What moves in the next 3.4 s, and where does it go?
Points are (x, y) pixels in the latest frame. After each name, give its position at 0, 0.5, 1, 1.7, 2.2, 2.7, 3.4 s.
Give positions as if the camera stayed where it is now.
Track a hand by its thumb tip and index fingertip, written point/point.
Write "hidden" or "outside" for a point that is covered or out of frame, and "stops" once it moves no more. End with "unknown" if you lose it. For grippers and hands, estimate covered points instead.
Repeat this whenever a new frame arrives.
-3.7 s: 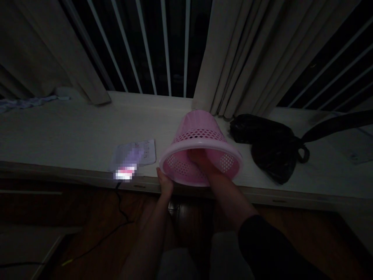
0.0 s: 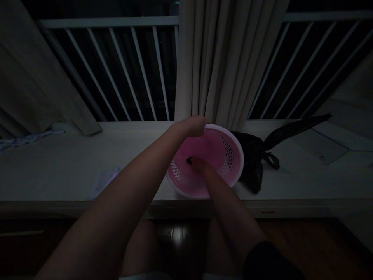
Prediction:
pink perforated plastic wastebasket: (205, 161) (205, 160) (209, 171) (207, 169) (210, 181) (212, 191) (207, 190)
small dark cloth: (190, 160) (192, 160) (193, 164) (195, 167) (192, 177) (193, 179) (195, 182)
right hand: (187, 164)/(189, 161) (191, 165)/(191, 162) (189, 168)/(186, 163) (192, 176)/(191, 172) (190, 182)/(193, 179) unknown

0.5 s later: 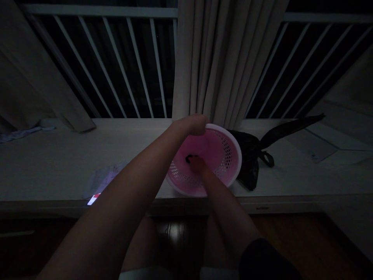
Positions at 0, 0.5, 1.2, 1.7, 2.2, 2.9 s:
pink perforated plastic wastebasket: (203, 159) (208, 169) (206, 167) (209, 179) (211, 189) (206, 188)
small dark cloth: (190, 159) (191, 162) (193, 165) (190, 175) (192, 177) (193, 180)
left hand: (201, 131)/(207, 132) (214, 141)/(216, 140) (212, 147)/(215, 147) (220, 151)/(222, 149) (232, 167)/(230, 161) (218, 160)/(227, 160)
right hand: (189, 163)/(189, 160) (187, 167)/(184, 162) (190, 174)/(190, 171) (188, 180)/(191, 177) unknown

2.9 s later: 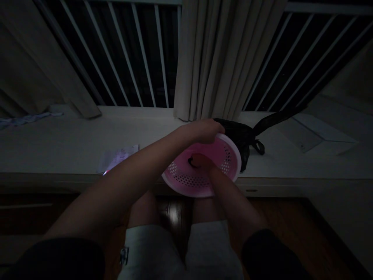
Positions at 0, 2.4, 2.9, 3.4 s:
pink perforated plastic wastebasket: (201, 161) hidden (212, 169) (211, 170)

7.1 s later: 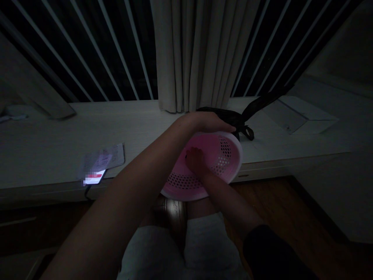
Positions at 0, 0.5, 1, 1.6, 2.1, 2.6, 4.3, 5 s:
left hand: (234, 132)/(224, 132) (234, 128)/(222, 131) (230, 127)/(219, 130) (225, 125)/(217, 127) (226, 125)/(217, 126) (231, 130)/(219, 132) (231, 135)/(222, 132) (221, 126)/(218, 126)

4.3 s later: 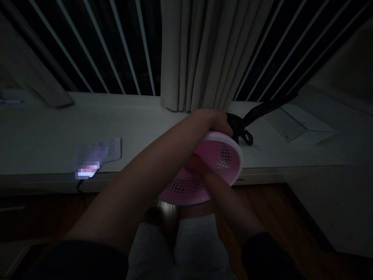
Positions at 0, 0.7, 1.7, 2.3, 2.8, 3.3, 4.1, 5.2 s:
pink perforated plastic wastebasket: (200, 164) (200, 164) (197, 165) (191, 165) stops
left hand: (231, 138)/(222, 135) (222, 129)/(218, 128) (217, 127)/(215, 131) (209, 137)/(204, 137) (204, 136)/(203, 138) unknown

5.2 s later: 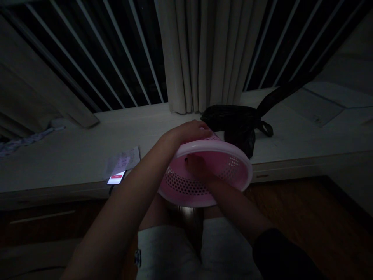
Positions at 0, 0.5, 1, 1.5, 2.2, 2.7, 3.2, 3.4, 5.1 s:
left hand: (210, 135)/(209, 135) (209, 134)/(208, 133) (208, 135)/(207, 134) (208, 135)/(208, 134) (208, 135)/(207, 134) (208, 135)/(208, 134) (207, 135)/(206, 133) (208, 134)/(204, 130) (208, 132)/(194, 126)
right hand: (186, 159)/(187, 159) (186, 159)/(187, 160) (184, 159)/(184, 157) (181, 160)/(181, 158) (180, 162)/(180, 159) (180, 162)/(178, 158) (181, 161)/(181, 159) (179, 163)/(178, 159) (178, 164)/(180, 160)

